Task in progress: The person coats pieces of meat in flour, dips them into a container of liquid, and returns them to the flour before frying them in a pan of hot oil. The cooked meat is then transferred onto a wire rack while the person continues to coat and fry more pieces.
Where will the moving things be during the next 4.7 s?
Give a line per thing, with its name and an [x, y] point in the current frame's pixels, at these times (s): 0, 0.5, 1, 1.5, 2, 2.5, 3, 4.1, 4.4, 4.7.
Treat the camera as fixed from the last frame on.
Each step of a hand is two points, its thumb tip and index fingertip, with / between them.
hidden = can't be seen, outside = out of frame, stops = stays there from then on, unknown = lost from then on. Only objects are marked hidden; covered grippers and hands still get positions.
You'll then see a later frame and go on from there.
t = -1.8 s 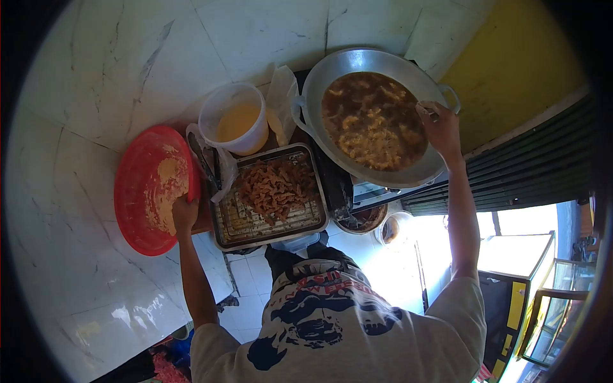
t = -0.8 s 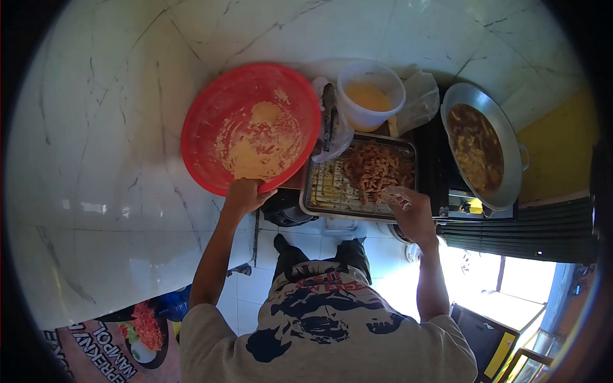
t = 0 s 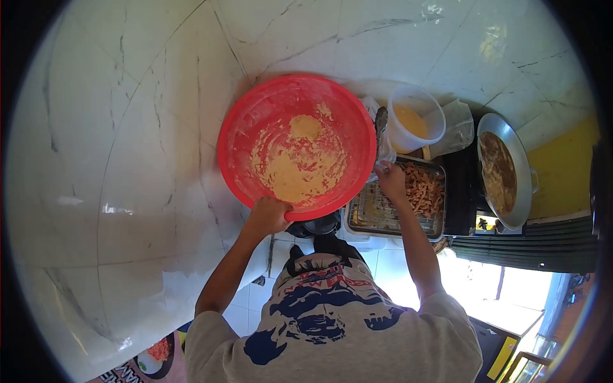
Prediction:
metal tongs: [380, 134] [380, 133] [415, 173] [426, 179] stops
thin raw meat strip: hidden hidden hidden hidden hidden hidden hidden [380, 134] [392, 118] [406, 106]
left hand: [291, 222]/[289, 210] [301, 204]/[291, 193] [259, 159]/[257, 151] [259, 158]/[258, 151] [259, 156]/[259, 151] [259, 156]/[258, 151] [258, 157]/[256, 151] [259, 156]/[258, 153] [259, 156]/[258, 152] [271, 148]/[271, 144]
right hand: [376, 169]/[383, 162] [370, 163]/[374, 161] [408, 207]/[416, 201] [432, 209]/[437, 199] [386, 161]/[387, 155] [378, 157]/[377, 153] [362, 152]/[361, 148] [384, 139]/[386, 139] [403, 120]/[403, 117] [419, 91]/[419, 87]

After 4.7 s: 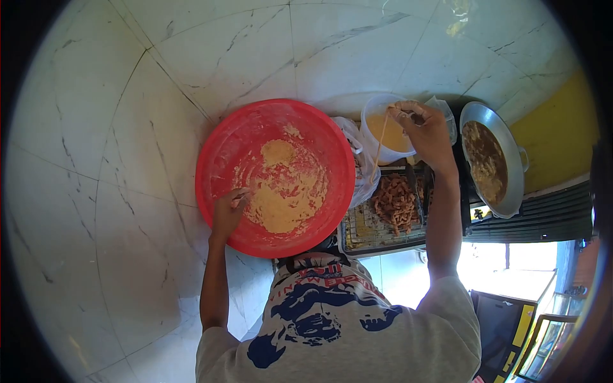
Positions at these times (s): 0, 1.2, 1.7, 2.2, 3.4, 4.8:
thin raw meat strip: [382, 136] [281, 172] [276, 180] [269, 185] [273, 189] [276, 190]
left hand: [248, 196]/[247, 190] [275, 182]/[275, 176] [271, 183]/[273, 184] [268, 187]/[271, 187] [263, 193]/[268, 195] [269, 194]/[270, 191]
right hand: [395, 116]/[394, 109] [297, 172]/[288, 165] [288, 180]/[280, 175] [282, 185]/[277, 180] [286, 193]/[279, 184] [285, 195]/[281, 190]

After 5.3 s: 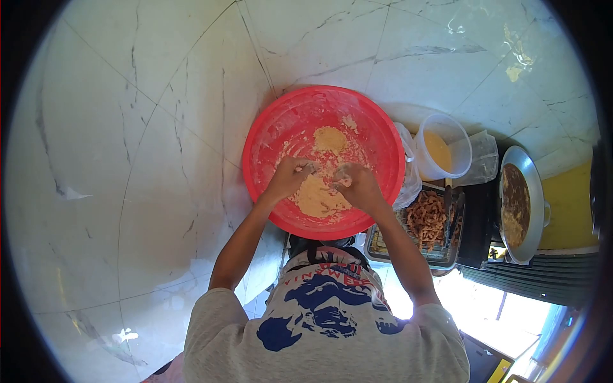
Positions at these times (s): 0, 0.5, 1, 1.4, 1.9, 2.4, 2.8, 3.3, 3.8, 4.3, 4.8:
thin raw meat strip: [325, 176] [332, 170] [333, 170] [331, 172] [330, 173] [328, 176] [329, 178] [327, 193] hidden hidden hidden
left hand: [312, 166]/[318, 167] [319, 171]/[323, 170] [327, 172]/[330, 172] [327, 174]/[329, 174] [327, 174]/[329, 175] [324, 178]/[326, 177] [322, 177]/[325, 175] [319, 188]/[319, 186] [311, 198]/[305, 187] [312, 197]/[303, 187] [317, 192]/[312, 181]
right hand: [335, 185]/[335, 176] [348, 171]/[343, 163] [342, 177]/[339, 164] [342, 176]/[338, 167] [342, 178]/[337, 170] [337, 181]/[334, 173] [339, 182]/[338, 177] [337, 202]/[334, 197] [408, 175]/[406, 173] [400, 172]/[400, 165] [429, 168]/[429, 170]

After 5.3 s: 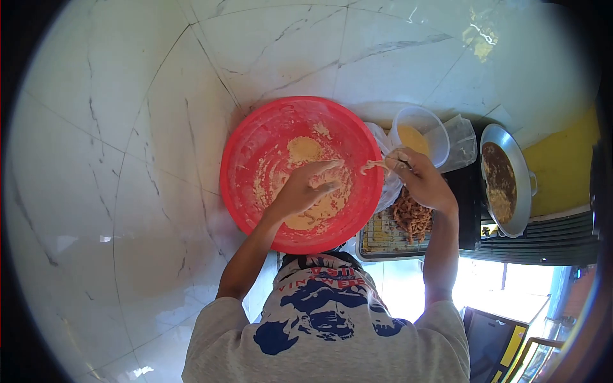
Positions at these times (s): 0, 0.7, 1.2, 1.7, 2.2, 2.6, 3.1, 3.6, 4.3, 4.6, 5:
thin raw meat strip: [374, 165] [314, 167] [309, 175] [312, 176] [302, 175] [300, 179] [307, 173] [310, 180] [307, 188] stops
left hand: [338, 185]/[338, 163] [304, 181]/[311, 180] [303, 179]/[308, 178] [305, 177]/[307, 176] [286, 173]/[294, 174] [293, 174]/[302, 183] [301, 184]/[305, 178] [299, 186]/[308, 186] [300, 193]/[307, 189] [304, 196]/[309, 189] [303, 197]/[309, 190]
right hand: [391, 163]/[389, 166] [333, 163]/[322, 150] [319, 180]/[310, 167] [324, 178]/[318, 171] [318, 180]/[312, 171] [314, 177]/[305, 169] [316, 169]/[313, 162] [325, 176]/[318, 169] [319, 195]/[311, 182] stops

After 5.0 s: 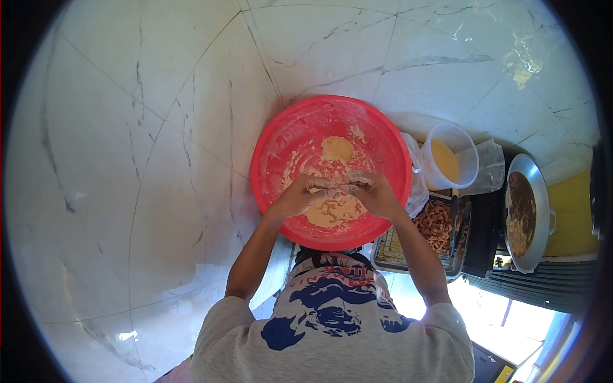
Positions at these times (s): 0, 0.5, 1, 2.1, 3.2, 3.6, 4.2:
left hand: [330, 194]/[338, 188] [328, 193]/[337, 187] [330, 196]/[337, 192] [322, 193]/[332, 188] [319, 195]/[324, 197] [323, 200]/[327, 203] [332, 195]/[339, 192]
right hand: [346, 190]/[343, 183] [353, 189]/[349, 183] [352, 194]/[346, 187] [368, 188]/[364, 183] [416, 177]/[418, 180] [414, 181]/[412, 174] [365, 192]/[360, 179]

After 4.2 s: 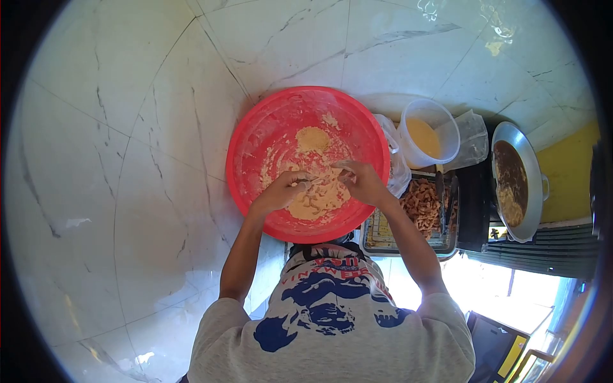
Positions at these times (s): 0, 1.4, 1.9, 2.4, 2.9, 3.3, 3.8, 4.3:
thin raw meat strip: [326, 174] [318, 183] [317, 184] [314, 189] [313, 179] [314, 181] [317, 182] [312, 175]
left hand: [308, 186]/[315, 183] [310, 185]/[313, 182] [309, 185]/[314, 185] [303, 185]/[307, 176] [309, 185]/[312, 172] [304, 186]/[309, 184] [308, 185]/[312, 182] [295, 173]/[296, 171]
right hand: [341, 179]/[334, 167] [329, 185]/[325, 179] [326, 188]/[324, 183] [324, 193]/[322, 185] [320, 181]/[316, 177] [320, 185]/[317, 171] [326, 187]/[321, 182] [328, 180]/[325, 175]

